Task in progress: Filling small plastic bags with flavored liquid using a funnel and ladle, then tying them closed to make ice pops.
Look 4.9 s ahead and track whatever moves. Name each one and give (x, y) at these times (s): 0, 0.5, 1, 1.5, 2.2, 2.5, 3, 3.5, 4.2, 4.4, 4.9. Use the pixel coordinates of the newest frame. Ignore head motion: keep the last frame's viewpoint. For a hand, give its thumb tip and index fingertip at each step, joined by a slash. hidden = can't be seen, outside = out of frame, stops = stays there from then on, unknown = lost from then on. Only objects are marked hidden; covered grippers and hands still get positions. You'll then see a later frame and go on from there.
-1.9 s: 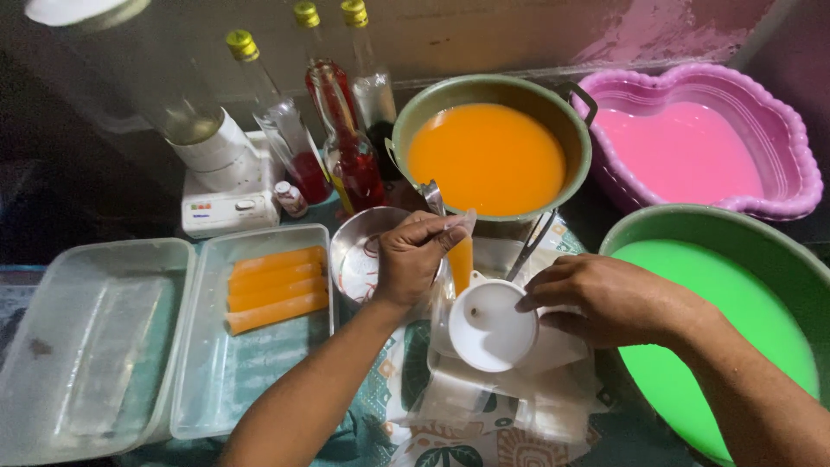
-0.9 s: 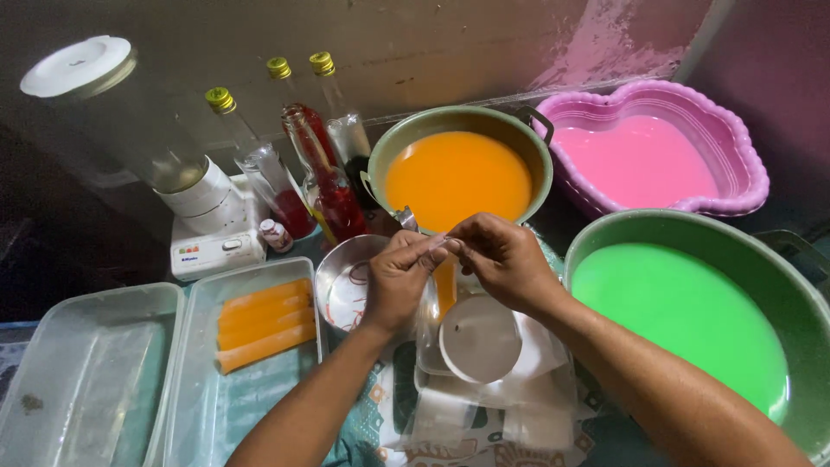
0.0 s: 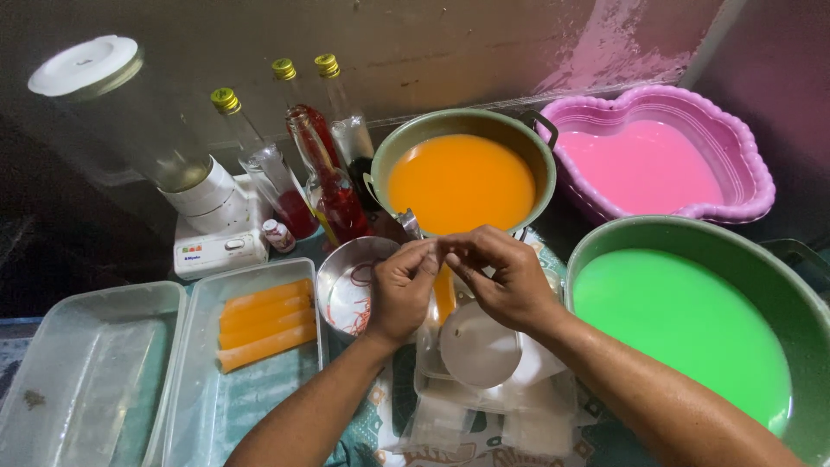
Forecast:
orange-filled ice pop bag: (444, 291) (444, 267) (446, 259) (456, 253) (443, 246) (451, 252) (444, 256) (439, 273) (424, 272) (423, 276) (430, 277)
left hand: (436, 252)/(449, 246) (450, 220)/(460, 241) (439, 216)/(450, 243) (428, 215)/(445, 244) (427, 212)/(440, 239) (426, 214)/(435, 237) (428, 207)/(438, 223) (444, 218)/(444, 233) (415, 243)/(416, 248) stops
right hand: (449, 255)/(441, 240) (429, 297)/(450, 238) (452, 258)/(443, 241) (454, 268)/(460, 243) (458, 244)/(440, 222) (448, 266)/(455, 239) (458, 244)/(441, 227) (467, 232)/(458, 210) (399, 323)/(399, 326) (397, 306)/(396, 314) (394, 296)/(404, 292)

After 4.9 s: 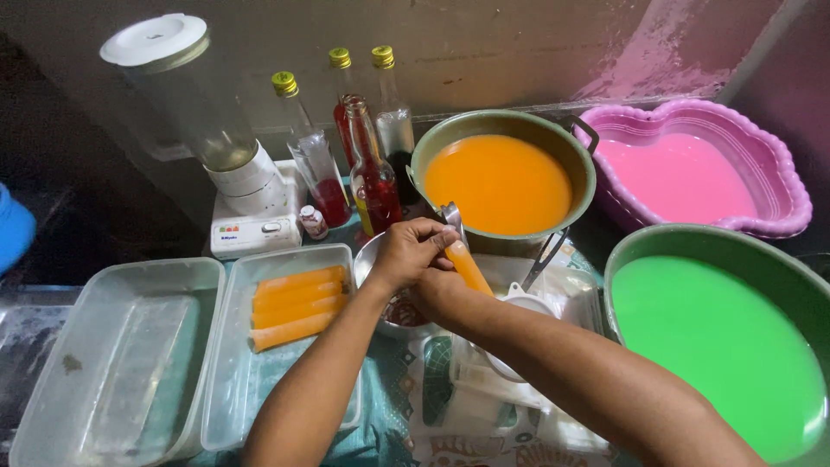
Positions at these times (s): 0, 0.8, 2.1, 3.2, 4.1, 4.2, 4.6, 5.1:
white plastic funnel: (523, 311) (523, 311) (512, 263) (419, 277) stops
orange-filled ice pop bag: (468, 269) (464, 262) (392, 228) (452, 241) (506, 307) (503, 306) stops
left hand: (454, 231)/(455, 237) (453, 241)/(455, 240) (344, 177)/(346, 188) (433, 181)/(431, 192) (512, 282)/(516, 283) (505, 281)/(513, 281) (510, 276)/(512, 273) (497, 271)/(506, 269)
right hand: (418, 290)/(427, 287) (440, 313)/(417, 300) (541, 248)/(545, 251) (538, 281)/(521, 265) (525, 275)/(528, 230) (523, 272)/(526, 228) (521, 275)/(520, 230) (529, 270)/(524, 260)

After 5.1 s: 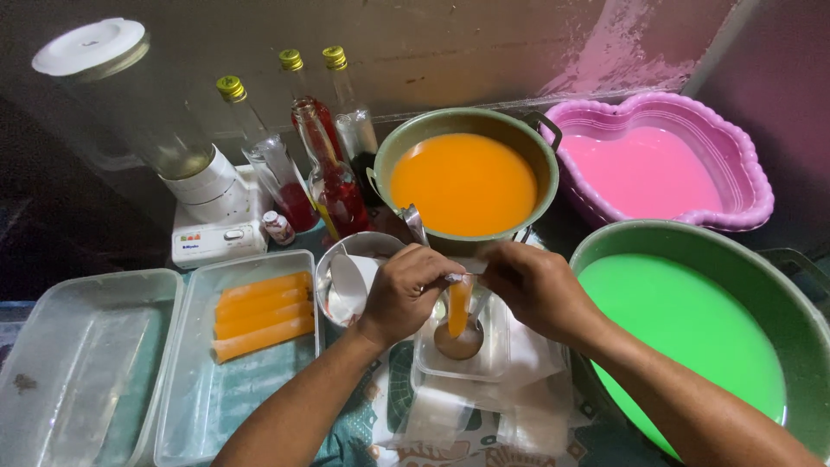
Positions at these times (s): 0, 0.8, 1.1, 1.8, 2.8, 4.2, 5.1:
orange-filled ice pop bag: (458, 307) (484, 247) (596, 321) (602, 251) (485, 326) (462, 315) (461, 310)
red rubber band: (473, 275) (465, 277) (477, 275) (505, 271) (502, 269) (461, 282) (460, 275)
left hand: (455, 275)/(463, 273) (451, 241)/(449, 244) (510, 257)/(514, 254) (510, 249)/(506, 251) (502, 262)/(496, 266) (462, 270)/(463, 276) (456, 271)/(460, 278)
right hand: (486, 272)/(481, 263) (476, 319)/(480, 322) (497, 269)/(493, 271) (491, 320)/(493, 319) (509, 268)/(507, 270) (469, 292)/(473, 291) (468, 285)/(465, 275)

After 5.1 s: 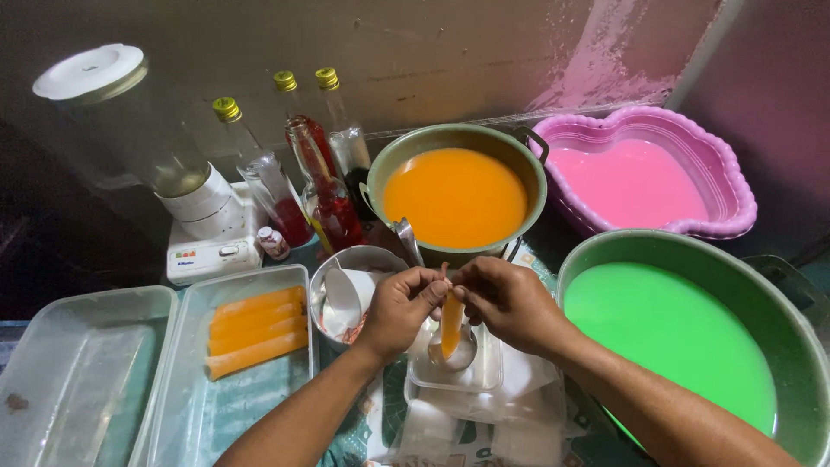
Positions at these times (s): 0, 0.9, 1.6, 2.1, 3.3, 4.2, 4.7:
orange-filled ice pop bag: (451, 320) (448, 323) (449, 320) (449, 321) (451, 315) (454, 325) (424, 305)
red rubber band: (450, 285) hidden hidden hidden (460, 282) (461, 290) (420, 279)
left hand: (446, 282)/(450, 288) (452, 288)/(450, 295) (441, 291)/(446, 298) (443, 288)/(449, 295) (451, 315)/(460, 279) (463, 328)/(466, 290) (442, 312)/(429, 273)
right hand: (458, 295)/(455, 286) (453, 302)/(461, 300) (463, 297)/(459, 293) (459, 297)/(455, 293) (473, 290)/(466, 277) stops

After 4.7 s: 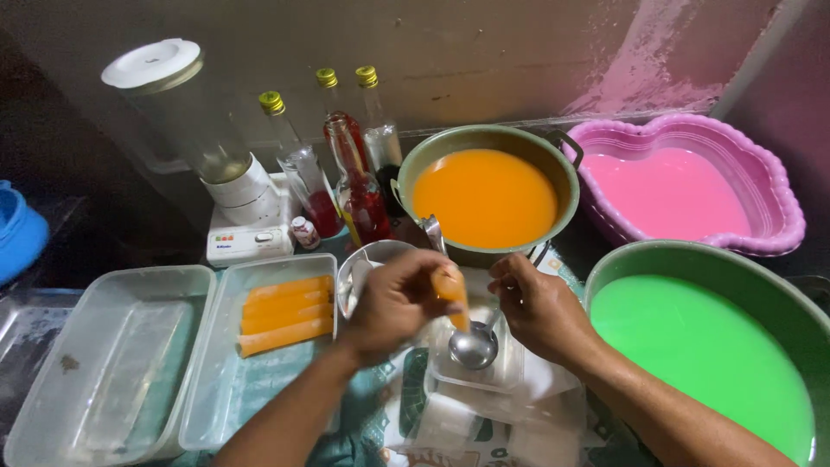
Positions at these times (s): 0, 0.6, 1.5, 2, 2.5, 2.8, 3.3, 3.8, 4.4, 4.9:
orange-filled ice pop bag: (453, 296) (317, 339) (281, 365) stops
stack of clear plastic bags: (547, 377) (547, 377) (547, 377) (566, 364) (514, 326) (497, 330) (502, 328) (554, 319) (542, 357) (542, 357)
empty clear plastic bag: hidden hidden hidden hidden hidden hidden hidden (542, 212) (494, 312) (465, 291)
left hand: (467, 306)/(457, 268) (302, 357)/(317, 332) (438, 334)/(448, 320) (550, 376)/(547, 365) (509, 315)/(508, 312) (513, 309)/(509, 307) (517, 340)/(524, 289) (548, 365)/(551, 352) (446, 234)/(528, 266) (449, 233)/(456, 233)
right hand: (499, 293)/(494, 277) (497, 299)/(488, 276) (516, 254)/(520, 248) (513, 255)/(515, 249) (529, 317)/(525, 295) (520, 322)/(526, 300) (530, 295)/(534, 293) (567, 234)/(576, 214) (504, 290)/(508, 291) (490, 326)/(491, 334)

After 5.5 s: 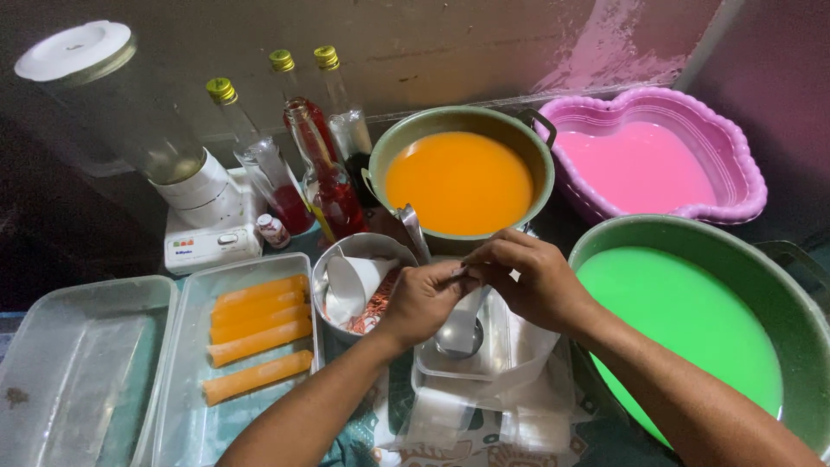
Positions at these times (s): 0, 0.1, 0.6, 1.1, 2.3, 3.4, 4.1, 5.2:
white plastic funnel: (354, 283) (354, 283) (354, 283) (354, 283) (345, 277) (505, 189) (510, 219) (467, 226)
empty clear plastic bag: (463, 315) (461, 316) (457, 316) (454, 315) (448, 333) (452, 313) stops
left hand: (481, 278)/(486, 273) (481, 282)/(486, 277) (474, 279)/(479, 286) (478, 277)/(476, 286) (455, 283)/(446, 278) (475, 289)/(447, 295) (472, 294)/(463, 293) (470, 268)/(443, 291)
right hand: (475, 268)/(468, 257) (479, 265)/(470, 260) (470, 277)/(464, 275) (470, 273)/(457, 263) (361, 281)/(348, 277) (556, 224)/(556, 207) (555, 247)/(557, 230) (524, 249)/(522, 206)

